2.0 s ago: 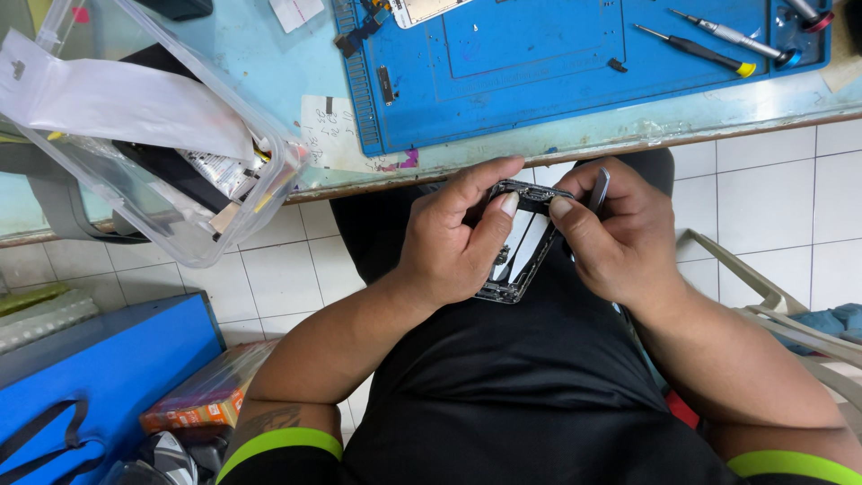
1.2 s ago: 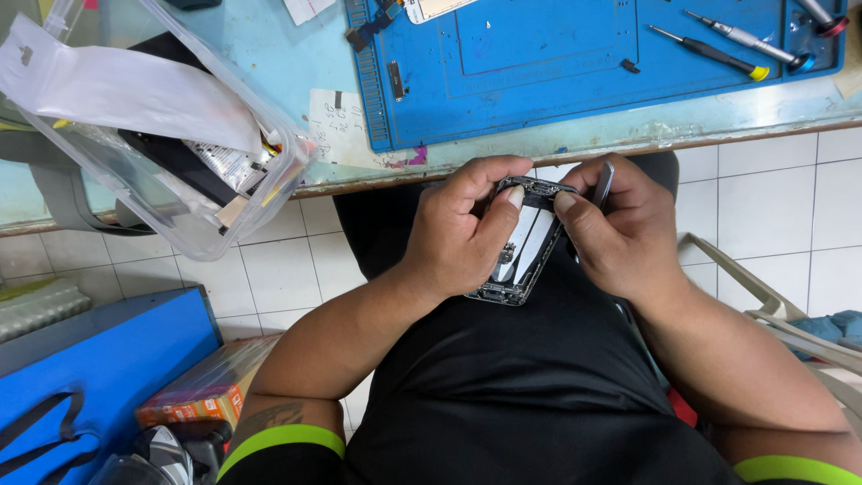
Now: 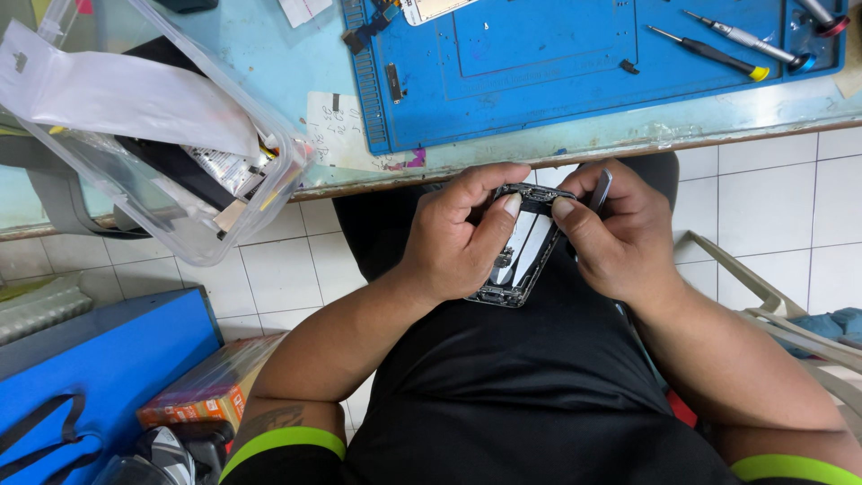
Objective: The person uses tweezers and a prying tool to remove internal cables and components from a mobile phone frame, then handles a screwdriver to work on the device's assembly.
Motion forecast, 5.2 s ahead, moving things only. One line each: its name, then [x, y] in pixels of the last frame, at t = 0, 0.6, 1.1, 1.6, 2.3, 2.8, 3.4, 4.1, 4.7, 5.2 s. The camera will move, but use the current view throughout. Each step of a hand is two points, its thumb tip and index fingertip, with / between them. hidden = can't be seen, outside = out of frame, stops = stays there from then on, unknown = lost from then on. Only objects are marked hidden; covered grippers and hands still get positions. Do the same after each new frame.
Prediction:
opened black phone frame: [523, 245] [523, 246] [526, 243] [528, 243] [529, 243] [531, 242] [547, 229] stops
silver metal tweezers: [599, 194] [602, 195] [604, 204] [604, 208] [603, 212] [604, 209] [606, 200] [610, 199] stops
black flex cable assembly: [537, 199] [539, 201] [549, 207] [550, 210] [551, 217] [553, 229] [559, 238] stops
left hand: [513, 203]/[527, 171] [513, 209]/[525, 171] [516, 217]/[528, 197] [520, 223]/[527, 205] [524, 235]/[528, 220] [523, 247]/[526, 235] [538, 270]/[546, 259] [539, 267]/[550, 254] stops
right hand: [563, 203]/[567, 206] [566, 206]/[568, 204] [567, 216]/[570, 211] [566, 222]/[568, 215] [569, 230]/[570, 218] [576, 230]/[575, 223] [577, 211]/[568, 217] stops

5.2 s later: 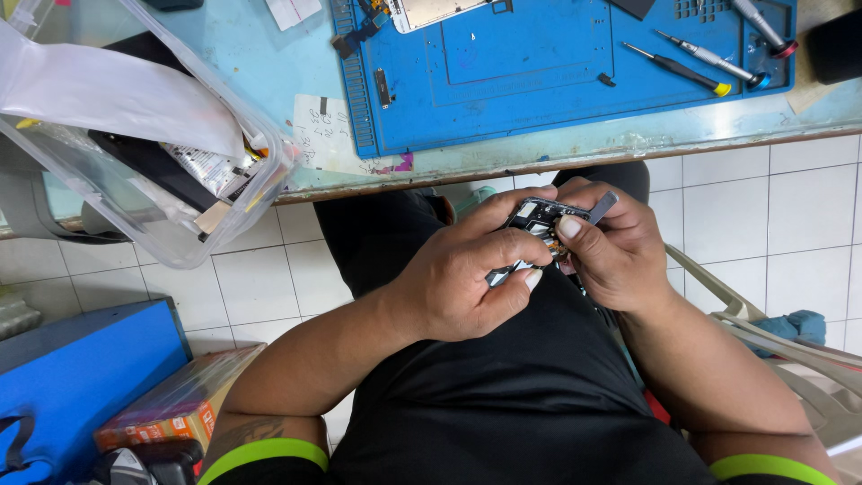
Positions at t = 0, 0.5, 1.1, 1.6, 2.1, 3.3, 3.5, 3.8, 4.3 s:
opened black phone frame: [535, 236] [515, 236] [507, 248] [502, 244] [493, 247] [490, 256] stops
silver metal tweezers: [601, 210] [629, 196] [660, 239] [634, 257] [612, 263] [577, 269] [581, 272] [578, 277] [563, 267]
black flex cable assembly: [554, 247] [542, 224] [520, 236] [516, 241] [508, 240] stops
left hand: [535, 277]/[546, 260] [534, 235]/[525, 221] [531, 251]/[521, 178] [532, 260]/[516, 184] [525, 260]/[509, 185] [521, 263]/[505, 188] [518, 263]/[502, 188] [522, 262]/[509, 186] [523, 260]/[510, 186]
right hand: [569, 220]/[560, 220] [616, 199]/[583, 184] [703, 279]/[688, 227] [611, 256]/[646, 241] [591, 259]/[628, 256] [557, 257]/[576, 262] [563, 261]/[587, 271] [554, 267]/[585, 277] [539, 249]/[567, 263]

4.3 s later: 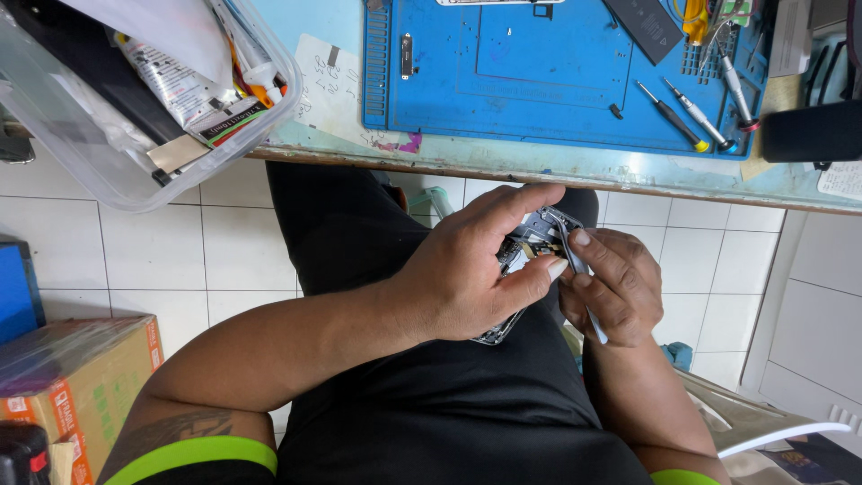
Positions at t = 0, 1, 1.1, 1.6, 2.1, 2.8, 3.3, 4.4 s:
opened black phone frame: [523, 260] [536, 268] [534, 266] [538, 274] [534, 270] [534, 273] [527, 277] [528, 282]
silver metal tweezers: [580, 279] [707, 273] [720, 273] [646, 288] [609, 257] [609, 257] [609, 266] [590, 243]
black flex cable assembly: [541, 249] [559, 238] [561, 234] [577, 246] [565, 243] [568, 247] [562, 242] [558, 243]
left hand: [557, 266]/[559, 191] [505, 262]/[545, 183] [504, 260]/[544, 187] [523, 266]/[572, 212] [527, 244]/[562, 206] [527, 250]/[565, 220] [521, 245]/[559, 226] [526, 243]/[558, 234]
right hand: [557, 258]/[587, 276] [711, 280]/[698, 266] [733, 270]/[711, 258] [578, 270]/[601, 231] [572, 254]/[576, 238] [579, 256]/[579, 247] [575, 248]/[584, 243] [572, 257]/[574, 240]

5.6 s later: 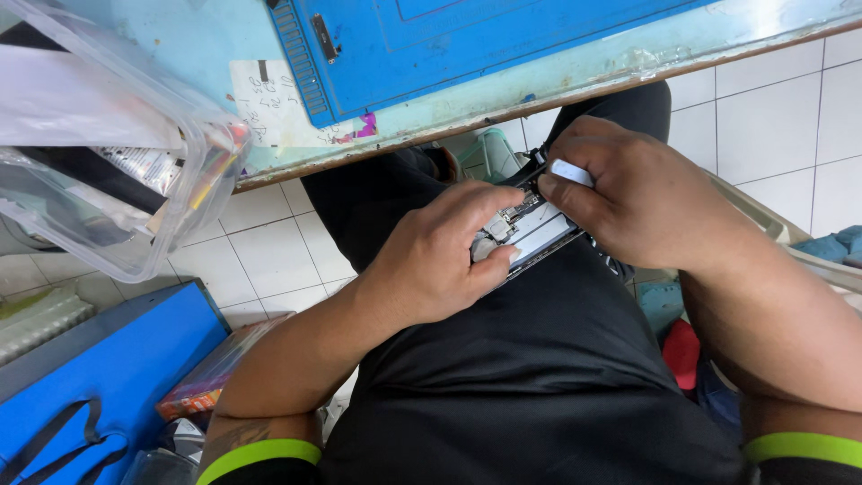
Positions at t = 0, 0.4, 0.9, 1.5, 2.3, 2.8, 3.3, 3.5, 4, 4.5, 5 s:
opened black phone frame: [532, 229] [529, 235] [532, 245] [531, 249] [515, 223] [458, 45] [457, 15] [461, 19] [447, 26] [457, 28] [455, 27]
silver metal tweezers: [571, 174] [570, 196] [577, 215] [581, 216] [573, 181] outside outside outside outside outside outside
black flex cable assembly: [539, 187] [546, 199] [558, 225] [561, 238] [548, 205] [527, 36] [500, 14] [499, 15] [509, 18] [504, 21] [499, 21]
left hand: [512, 251]/[518, 191] [510, 252]/[519, 197] [510, 263]/[527, 209] [512, 270]/[526, 215] [499, 241]/[517, 175] outside [454, 93]/outside [464, 89]/outside [441, 102]/outside [460, 93]/outside [458, 87]/outside
right hand: [546, 188]/[553, 177] [561, 215]/[560, 190] [563, 233]/[557, 211] [564, 233]/[556, 220] [552, 193]/[552, 189] [523, 10]/outside outside outside outside outside outside

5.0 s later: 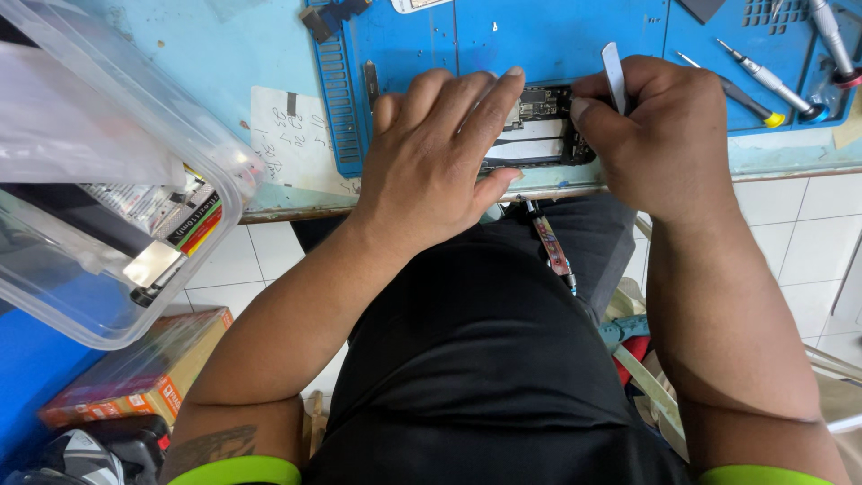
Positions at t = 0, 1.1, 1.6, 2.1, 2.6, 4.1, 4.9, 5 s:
opened black phone frame: [531, 127] [553, 129] [567, 132] [553, 135] stops
silver metal tweezers: [614, 77] [628, 68] [646, 74] [634, 74] [638, 79] [633, 87] [648, 102] [647, 101]
black flex cable assembly: [574, 129] [586, 126] [596, 129] [588, 131] [591, 133] [585, 138] [593, 144] [593, 144]
left hand: [516, 179]/[518, 74] [519, 129]/[573, 73] [548, 133]/[601, 70] [517, 125]/[544, 101] [523, 113]/[545, 89] [522, 119]/[555, 91] [527, 120]/[549, 101] [523, 117]/[544, 100]
right hand: [584, 103]/[583, 97] [595, 98]/[594, 90] [595, 91]/[604, 88] [593, 102]/[596, 100] [597, 103]/[600, 106] [599, 110]/[599, 99] [603, 112]/[606, 101] [604, 112]/[605, 103]

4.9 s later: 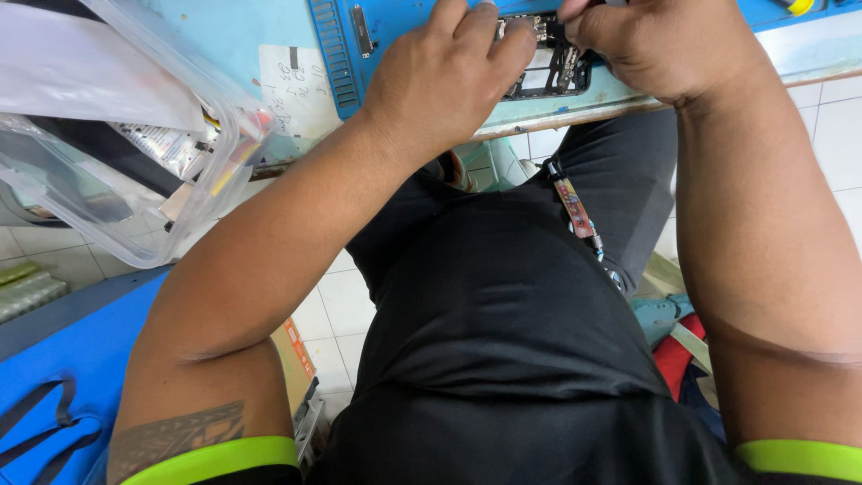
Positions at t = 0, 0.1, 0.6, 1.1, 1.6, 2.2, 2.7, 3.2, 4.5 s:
silver metal tweezers: [614, 3] [613, 2] outside outside outside outside outside outside [559, 26]
black flex cable assembly: [567, 62] [567, 62] [570, 63] [567, 66] [563, 70] [565, 70] [569, 59] [570, 58] [542, 61]
left hand: [498, 49]/[512, 22] [494, 48]/[510, 25] [501, 49]/[513, 22] [494, 116]/[504, 30] [497, 119]/[507, 30] [497, 118]/[504, 27] [492, 113]/[504, 21] [499, 109]/[499, 9] [493, 112]/[485, 71]
right hand: [571, 25]/[569, 10] [573, 26]/[569, 14] [575, 23]/[573, 10] [564, 30]/[563, 23] [562, 34]/[564, 26] [569, 43]/[571, 36] [572, 16]/outside [574, 22]/[572, 13] [559, 55]/[587, 60]

